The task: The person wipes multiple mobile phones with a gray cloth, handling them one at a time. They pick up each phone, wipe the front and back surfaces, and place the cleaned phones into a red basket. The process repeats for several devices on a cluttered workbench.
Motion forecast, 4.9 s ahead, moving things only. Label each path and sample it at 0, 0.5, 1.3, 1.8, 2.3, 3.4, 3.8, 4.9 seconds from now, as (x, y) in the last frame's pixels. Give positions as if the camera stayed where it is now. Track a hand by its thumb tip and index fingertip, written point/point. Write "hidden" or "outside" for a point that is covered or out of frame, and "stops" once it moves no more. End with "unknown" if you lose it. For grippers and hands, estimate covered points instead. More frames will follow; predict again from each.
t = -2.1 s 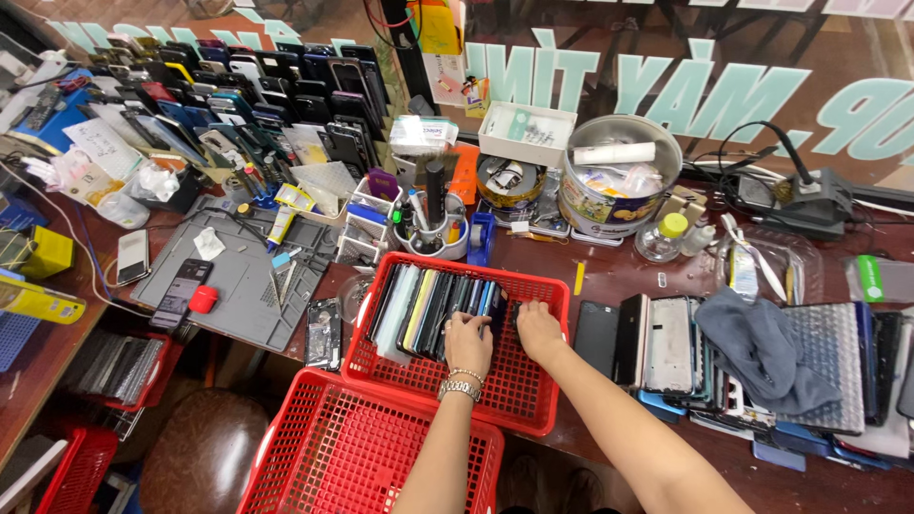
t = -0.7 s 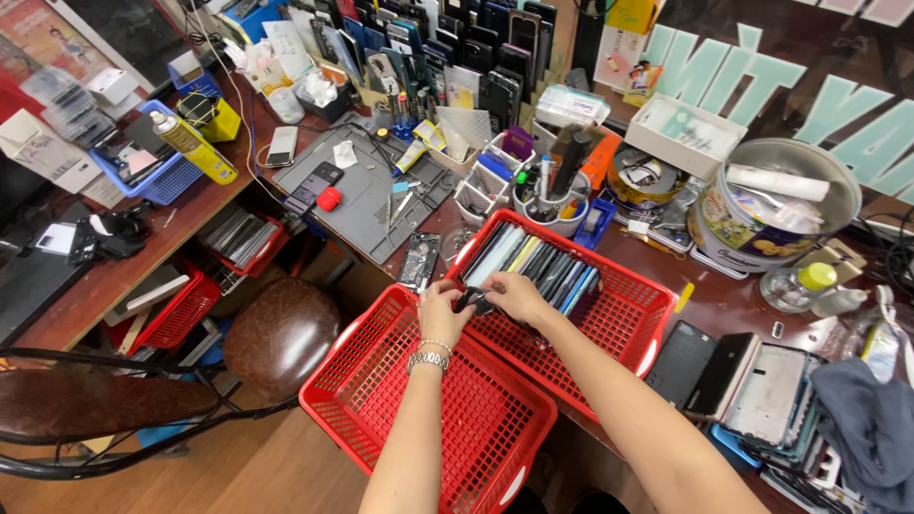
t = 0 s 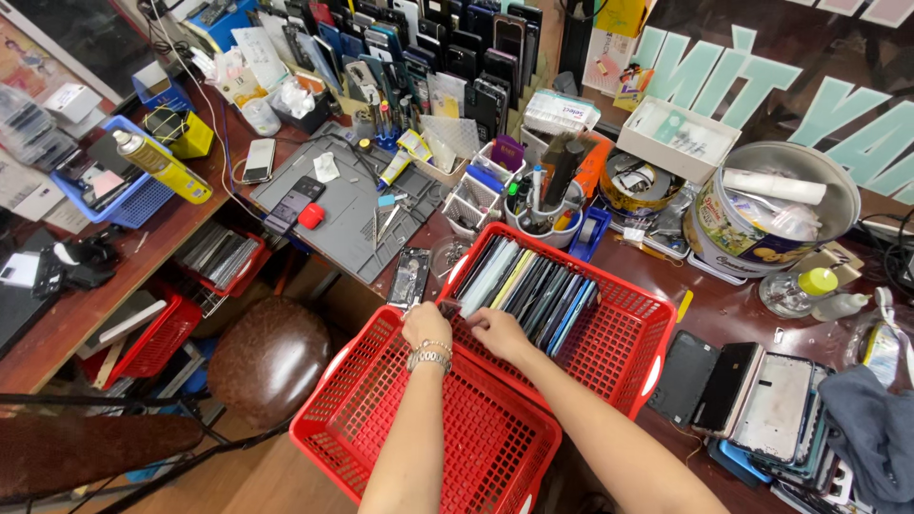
gray cloth: (874, 433) (874, 433) (874, 433) (874, 433) (874, 433) (874, 433) (866, 447) (797, 374)
dark blue phone back: (684, 377) (684, 377) (684, 377) (684, 377) (695, 366) (690, 362) (727, 353) (784, 400)
left hand: (435, 318)/(432, 317) (444, 316)/(437, 314) (478, 305)/(472, 299) (625, 319)/(618, 315) (736, 384)/(726, 380) (691, 368)/(685, 359) (729, 347)/(730, 342) (786, 350)/(821, 363)
right hand: (477, 330)/(472, 321) (458, 340)/(454, 321) (483, 314)/(479, 309) (638, 321)/(633, 315) (849, 412)/(888, 387) (814, 420)/(857, 388) (867, 461)/outside (858, 465)/(847, 414)

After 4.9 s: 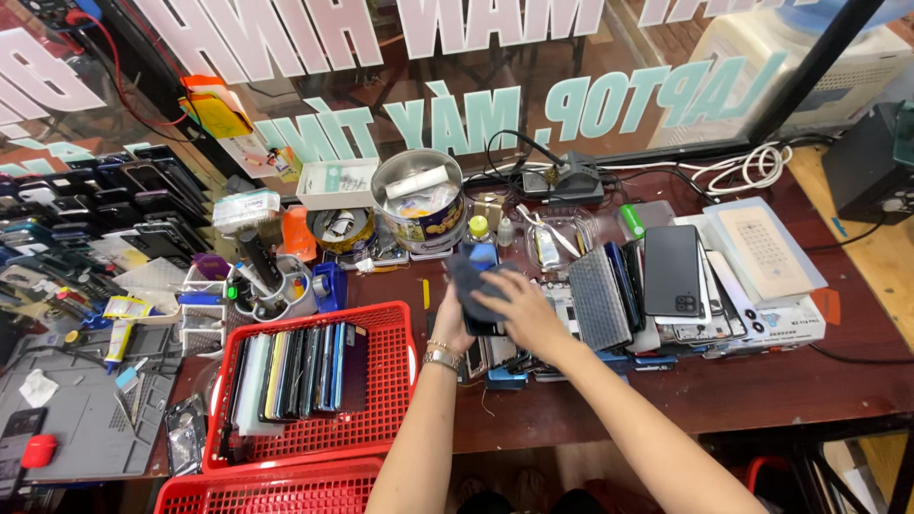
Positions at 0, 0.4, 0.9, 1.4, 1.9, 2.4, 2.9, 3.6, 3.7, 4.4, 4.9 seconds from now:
gray cloth: (476, 286) (527, 293) (540, 297) (540, 297) (540, 297) (524, 292) (519, 281) (467, 299) (469, 294) (470, 309) (495, 290)
dark blue phone back: (483, 307) (455, 305) (386, 316) (352, 353) (339, 348) (351, 363) stops
black phone back: (445, 351) (445, 351) (445, 351) (445, 351) (445, 351) (441, 326) (447, 317) (464, 317) (466, 317) (457, 317) (442, 292)
left hand: (453, 276)/(478, 270) (458, 306)/(456, 282) (388, 342)/(379, 330) (354, 380)/(353, 373) (357, 339)/(348, 333) (461, 341)/(428, 321) (443, 333)/(437, 320) (457, 300)/(459, 288) (459, 294)/(465, 285) (433, 273)/(464, 274) (403, 262)/(442, 260)
right hand: (510, 321)/(480, 296) (512, 309)/(517, 292) (378, 327)/(383, 307) (366, 360)/(373, 341) (369, 331)/(366, 324) (505, 310)/(521, 264) (524, 293)/(519, 270) (470, 313)/(463, 276) (479, 302)/(475, 268) (471, 301)/(462, 275) (491, 293)/(481, 263)

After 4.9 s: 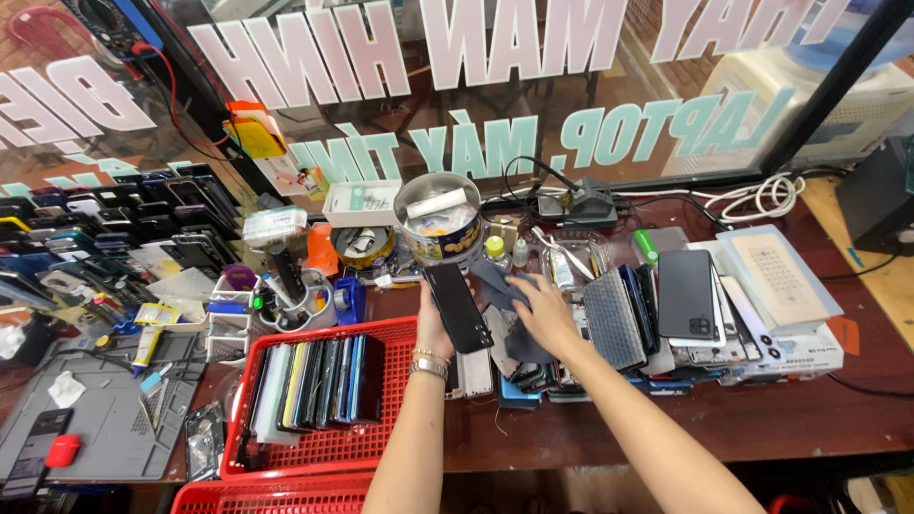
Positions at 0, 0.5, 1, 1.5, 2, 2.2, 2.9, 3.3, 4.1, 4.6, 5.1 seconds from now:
gray cloth: (510, 307) (486, 270) (541, 321) (551, 322) (551, 322) (551, 322) (551, 322) (551, 322) (529, 300) (516, 278) (513, 326)
black phone back: (458, 307) (489, 328) (466, 338) (401, 342) (369, 364) (369, 360) (369, 375) stops
silver-white phone with screen: (447, 338) (447, 338) (447, 338) (447, 338) (447, 338) (447, 338) (422, 333) (436, 335) (465, 292) (490, 292) (459, 302)
left hand: (421, 277)/(459, 276) (459, 290)/(496, 292) (464, 322)/(463, 309) (396, 364)/(389, 357) (361, 388)/(358, 381) (359, 387)/(353, 382) (455, 332)/(448, 321) (455, 363)/(439, 339) (453, 303)/(446, 292) (475, 322)/(480, 304) (456, 305)/(453, 298)
right hand: (507, 308)/(497, 279) (500, 289)/(491, 261) (493, 306)/(499, 287) (388, 333)/(405, 308) (369, 364)/(365, 373) (367, 366)/(371, 367) (470, 301)/(472, 293) (492, 313)/(492, 303) (540, 303)/(527, 279) (516, 258)/(516, 239) (509, 267)/(500, 271)

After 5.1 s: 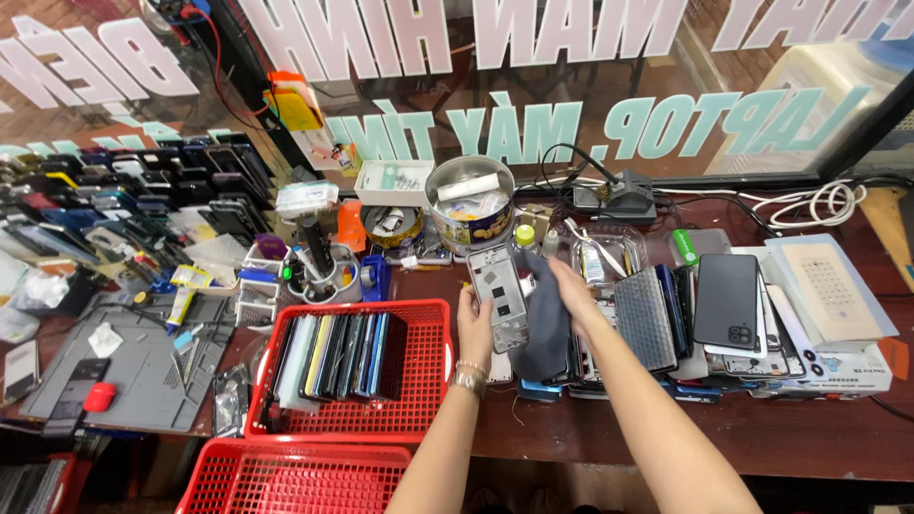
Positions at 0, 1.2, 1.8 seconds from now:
gray cloth: (543, 321) (476, 280) (483, 313)
silver-white phone with screen: (500, 297) (478, 320) (444, 310)
left hand: (490, 296)/(488, 289) (435, 284)/(464, 274) (408, 315)/(446, 289)
right hand: (549, 262)/(537, 265) (477, 292)/(469, 257) (501, 332)/(483, 312)

